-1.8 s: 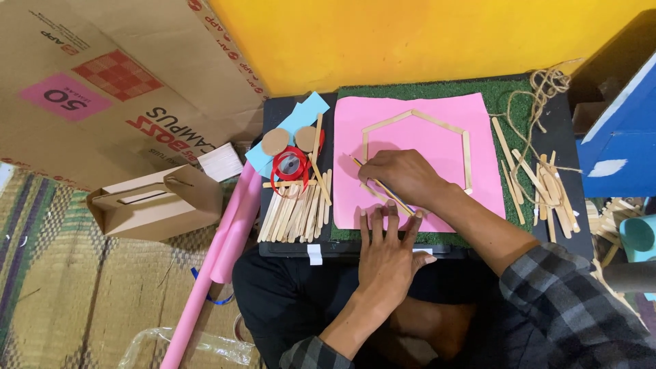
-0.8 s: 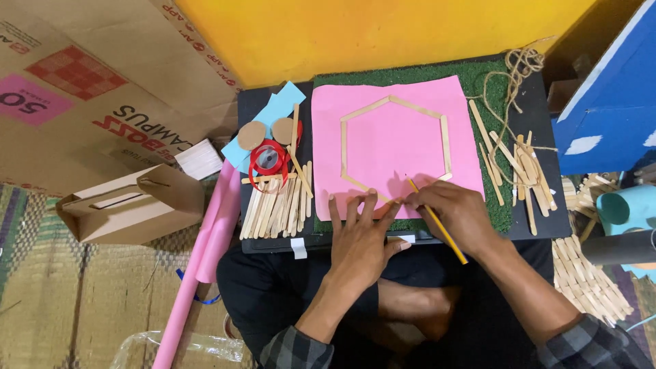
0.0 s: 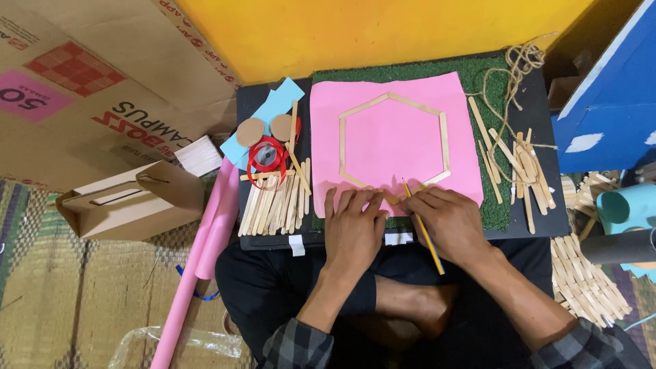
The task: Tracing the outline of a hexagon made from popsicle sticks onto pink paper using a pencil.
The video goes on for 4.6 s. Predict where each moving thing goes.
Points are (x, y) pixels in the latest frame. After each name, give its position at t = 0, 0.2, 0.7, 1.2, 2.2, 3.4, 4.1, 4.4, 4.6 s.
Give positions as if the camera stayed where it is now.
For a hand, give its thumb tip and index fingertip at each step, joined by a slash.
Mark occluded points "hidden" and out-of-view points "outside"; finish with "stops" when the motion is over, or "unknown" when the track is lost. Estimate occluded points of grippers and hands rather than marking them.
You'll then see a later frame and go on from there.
yellow and blue pencil: (423, 228) (420, 231) (426, 222) (427, 160) (436, 157) (483, 176) (474, 179) stops
left hand: (390, 211)/(384, 190) (391, 205)/(382, 189) (393, 199)/(381, 195) (393, 197)/(379, 191) (394, 195)/(378, 192) (389, 203)/(380, 197) (393, 197)/(376, 196) stops
right hand: (411, 206)/(411, 215) (412, 209)/(405, 215) (416, 212)/(409, 205) (406, 181)/(406, 177) (416, 178)/(421, 175) (459, 183)/(463, 157) (444, 186)/(451, 166) stops

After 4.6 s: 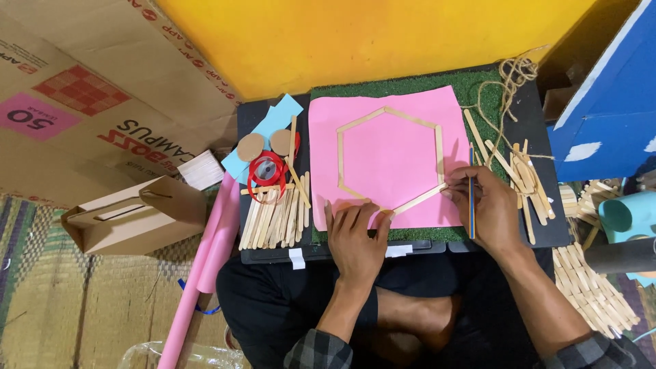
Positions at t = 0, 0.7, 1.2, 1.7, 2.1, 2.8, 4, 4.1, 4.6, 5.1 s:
yellow and blue pencil: (472, 191) (473, 192) (484, 185) (517, 138) (506, 141) stops
left hand: (394, 209)/(379, 206) (398, 215)/(379, 207) (374, 212)/(363, 203) (315, 156)/(306, 140) (341, 157)/(323, 133) (350, 141)/(335, 119) (340, 141)/(325, 125) (340, 141)/(325, 123) (341, 142)/(319, 122) (338, 142)/(317, 122)
right hand: (446, 192)/(452, 176) (446, 188)/(453, 174) (452, 183)/(467, 167) (524, 156)/(504, 128) (477, 163)/(480, 131) (392, 141)/(384, 126) (358, 138)/(349, 132) (358, 138)/(349, 131) (358, 138)/(346, 129) (355, 134)/(346, 129)

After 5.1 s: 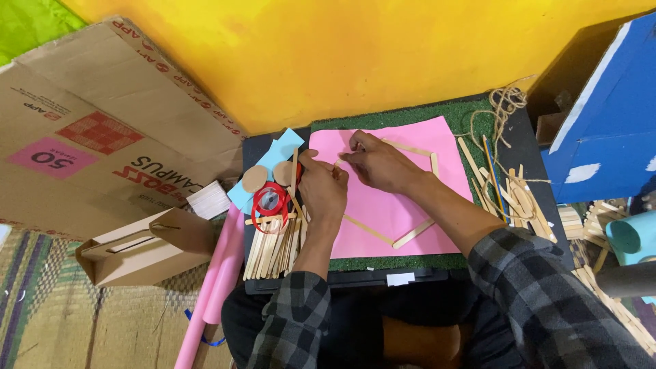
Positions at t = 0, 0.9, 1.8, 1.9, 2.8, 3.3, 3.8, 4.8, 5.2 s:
left hand: (336, 174)/(316, 156) (339, 174)/(315, 156) (340, 174)/(317, 156) (339, 174)/(317, 156) (342, 178)/(321, 158) (315, 165)/(293, 150) (252, 198)/(254, 191) (258, 218)/(257, 210) (271, 232)/(267, 218)
right hand: (353, 166)/(344, 161) (355, 167)/(345, 162) (357, 169)/(345, 162) (359, 169)/(346, 163) (357, 167)/(344, 157) (360, 165)/(348, 146) (418, 189)/(409, 171) (499, 240)/(501, 215) (514, 238)/(516, 216)

